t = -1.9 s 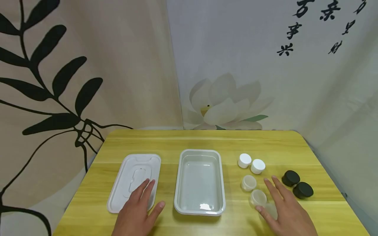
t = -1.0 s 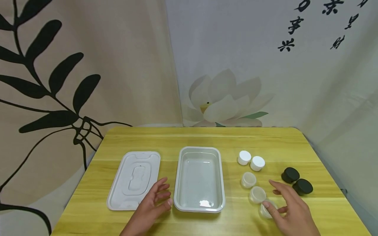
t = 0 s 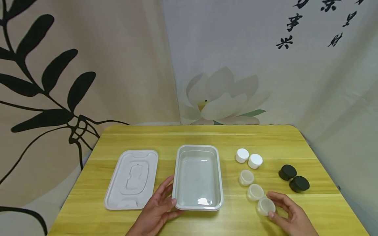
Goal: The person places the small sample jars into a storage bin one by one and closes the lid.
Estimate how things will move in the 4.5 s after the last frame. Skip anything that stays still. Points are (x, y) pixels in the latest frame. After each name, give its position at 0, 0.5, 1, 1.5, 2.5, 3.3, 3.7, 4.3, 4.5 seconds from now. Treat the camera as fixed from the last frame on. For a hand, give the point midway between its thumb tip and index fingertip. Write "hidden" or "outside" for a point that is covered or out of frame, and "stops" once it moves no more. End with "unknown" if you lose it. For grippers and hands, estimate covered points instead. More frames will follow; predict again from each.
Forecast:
small translucent plastic jar: (266, 206) (265, 206) (266, 206) (278, 201) (234, 157) (195, 155) (188, 159) stops
right hand: (263, 200) (261, 204) (262, 204) (276, 199) (232, 155) (191, 154) (184, 157) stops

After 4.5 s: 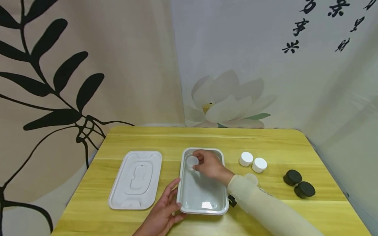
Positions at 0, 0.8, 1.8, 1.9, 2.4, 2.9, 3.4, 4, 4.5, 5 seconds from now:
small translucent plastic jar: (258, 196) (258, 196) (258, 196) (258, 196) (258, 196) (258, 196) (266, 196) (256, 173) (215, 166) (197, 166)
right hand: (189, 161) (210, 155) (264, 181) (262, 185) (258, 192) (256, 193) (264, 192) (255, 171) (211, 165) (193, 164)

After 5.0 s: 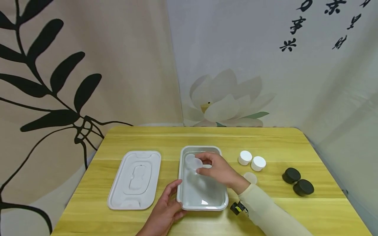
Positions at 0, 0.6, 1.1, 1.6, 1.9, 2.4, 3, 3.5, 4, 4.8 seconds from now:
small translucent plastic jar: (196, 166) (191, 171) stops
right hand: (192, 164) (188, 169) (186, 172) (188, 172) (188, 170) (201, 159) (243, 164) (254, 169) (250, 174) (244, 175)

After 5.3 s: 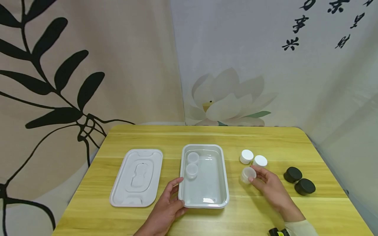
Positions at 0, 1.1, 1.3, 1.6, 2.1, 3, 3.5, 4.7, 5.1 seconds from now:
small translucent plastic jar: (248, 175) (212, 162) (204, 168) (196, 174) (191, 181) (191, 185) stops
right hand: (245, 171) (208, 161) (200, 166) (191, 173) (187, 179) (187, 185) (190, 180) (269, 171) (299, 175)

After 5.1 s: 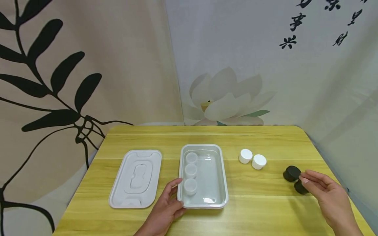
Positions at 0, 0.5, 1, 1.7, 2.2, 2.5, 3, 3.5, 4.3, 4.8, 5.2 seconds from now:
small black jar: (302, 187) (302, 187) (304, 186) (309, 184) (310, 170) (284, 160) (248, 150) (215, 153) (204, 157) (204, 158) (203, 160)
right hand: (298, 174) (311, 177) (305, 180) (309, 178) (310, 169) (286, 158) (247, 149) (213, 150) (203, 154) (203, 155) (203, 158)

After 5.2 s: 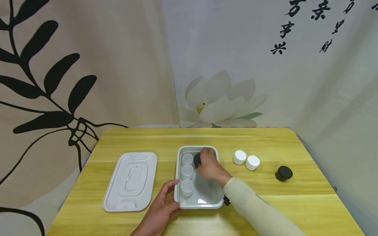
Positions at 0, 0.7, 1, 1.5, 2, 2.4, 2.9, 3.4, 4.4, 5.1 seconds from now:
small black jar: (284, 173) (284, 173) (284, 173) (284, 173) (284, 173) (284, 173) (284, 173) (284, 173) (282, 169) (260, 156)
right hand: (199, 160) (199, 161) (196, 158) (198, 154) (214, 148) (240, 145) (271, 154) (292, 166) (281, 166) (260, 153)

